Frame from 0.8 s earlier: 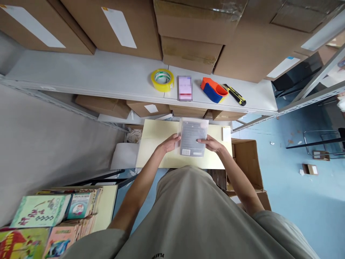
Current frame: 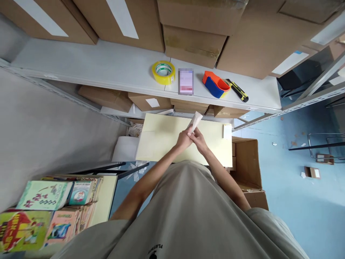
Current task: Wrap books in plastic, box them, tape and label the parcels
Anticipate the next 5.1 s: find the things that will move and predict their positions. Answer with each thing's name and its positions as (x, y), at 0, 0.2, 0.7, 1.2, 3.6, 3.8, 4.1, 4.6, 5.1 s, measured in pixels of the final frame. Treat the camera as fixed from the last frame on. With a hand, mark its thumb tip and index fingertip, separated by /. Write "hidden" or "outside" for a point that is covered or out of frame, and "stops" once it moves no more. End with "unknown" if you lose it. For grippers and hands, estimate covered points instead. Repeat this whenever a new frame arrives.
plastic-wrapped book: (195, 122) (194, 127) (193, 130) (193, 125) (184, 132) (172, 135) (157, 133) (154, 128) (153, 130)
left hand: (196, 136)/(196, 129) (202, 146)/(202, 131) (184, 126)/(183, 130) (198, 141)/(195, 127) (181, 130)/(181, 131) (164, 137)/(165, 136) (151, 137)/(151, 134) (149, 134)/(148, 129) (115, 171)/(111, 166)

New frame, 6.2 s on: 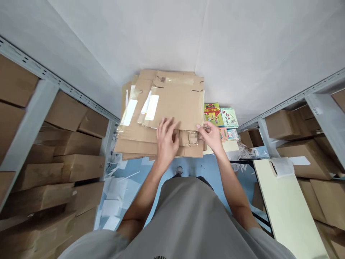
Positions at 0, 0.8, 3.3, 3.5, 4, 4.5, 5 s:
cardboard box with white labels: (176, 103) (199, 87) outside outside outside (342, 218) (343, 226)
left hand: (176, 134)/(179, 121) (172, 127)/(146, 106) (310, 144)/(293, 136) (311, 173)/(294, 164) (300, 180)/(297, 178) (297, 178)/(296, 176) (304, 185)/(301, 181)
right hand: (195, 124)/(200, 128) (226, 121)/(227, 124) outside outside (338, 253)/(341, 258) (331, 250)/(333, 252) (334, 255)/(327, 253)

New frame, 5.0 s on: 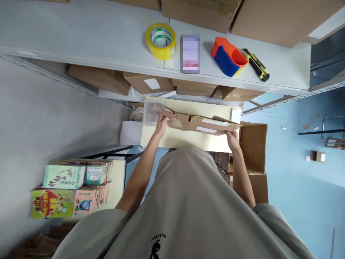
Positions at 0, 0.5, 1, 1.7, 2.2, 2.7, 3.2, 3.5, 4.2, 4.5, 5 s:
cardboard box with white labels: (199, 122) (201, 124) (202, 124) (200, 130) (197, 128) (201, 123) (199, 126) (199, 127) (200, 123) (198, 124) (198, 120)
left hand: (169, 117)/(166, 116) (173, 117)/(170, 109) (178, 121)/(178, 117) (173, 130)/(178, 131) (172, 124)/(171, 115) (174, 125)/(178, 119) (171, 129)/(179, 119) (174, 129)/(179, 119) (172, 126)/(173, 116) (170, 126)/(171, 116) (174, 125)/(175, 114)
right hand: (223, 131)/(224, 129) (223, 134)/(224, 133) (223, 135)/(223, 133) (231, 140)/(231, 132) (225, 131)/(224, 136) (229, 125)/(228, 130) (220, 129)/(219, 134) (219, 127)/(219, 131) (226, 124)/(233, 136) (225, 127)/(230, 137) (220, 122)/(220, 129)

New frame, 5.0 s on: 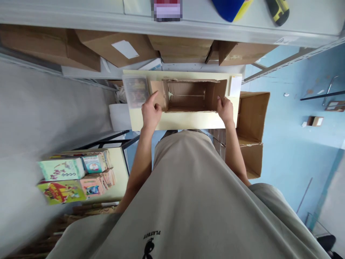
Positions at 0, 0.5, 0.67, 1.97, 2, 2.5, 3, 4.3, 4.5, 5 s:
orange and blue tape dispenser: (232, 6) (232, 6) (232, 6) (232, 6) (232, 6) (232, 6) (232, 6) (232, 6) (232, 6) outside
left hand: (162, 105)/(161, 90) (158, 104)/(160, 90) (158, 109)/(160, 94) (158, 107)/(154, 93) (158, 106)/(154, 94) (180, 116)/(178, 103) (186, 126)/(182, 112) (168, 99)/(165, 89) (168, 90)/(168, 81) (188, 42)/(192, 30)
right hand: (217, 96)/(216, 104) (218, 92)/(217, 102) (220, 95)/(221, 106) (217, 98)/(218, 108) (217, 99)/(217, 108) (208, 103)/(210, 94) (208, 71)/(206, 70) (206, 98)/(205, 94) (213, 82)/(214, 71) (207, 0)/outside

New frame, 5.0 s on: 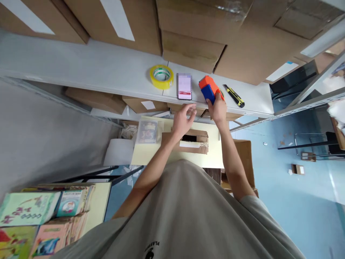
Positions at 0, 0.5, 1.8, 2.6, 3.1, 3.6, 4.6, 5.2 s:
orange and blue tape dispenser: (210, 90) (178, 131) (166, 137) (164, 137) (164, 139) (166, 141) (196, 142) (200, 141)
left hand: (195, 111)/(197, 106) (179, 142)/(178, 142) (169, 137)/(167, 139) (176, 138)/(172, 142) (185, 146)/(177, 133) (185, 144)/(183, 137) (184, 141)/(183, 137) (181, 135)/(179, 137)
right hand: (204, 95)/(209, 93) (179, 137)/(183, 134) (174, 139)/(189, 143) (170, 138)/(184, 139) (169, 140)/(184, 140) (168, 143)/(182, 139) (193, 145)/(201, 142) (193, 142)/(198, 139)

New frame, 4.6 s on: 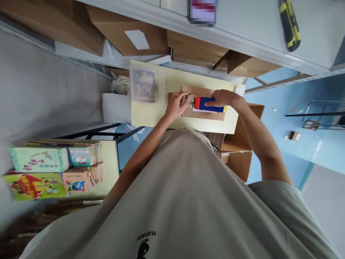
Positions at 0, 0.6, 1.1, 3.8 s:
cardboard box with white labels: (198, 103) (199, 104) (205, 106) (209, 106)
orange and blue tape dispenser: (208, 104) (209, 105) (211, 107) (231, 109)
left hand: (191, 102)/(189, 97) (186, 94)/(183, 95) (202, 113)/(197, 90) (207, 111)/(195, 91)
right hand: (201, 108)/(211, 105) (203, 105)/(208, 100) (206, 107)/(212, 105) (228, 110)/(231, 111)

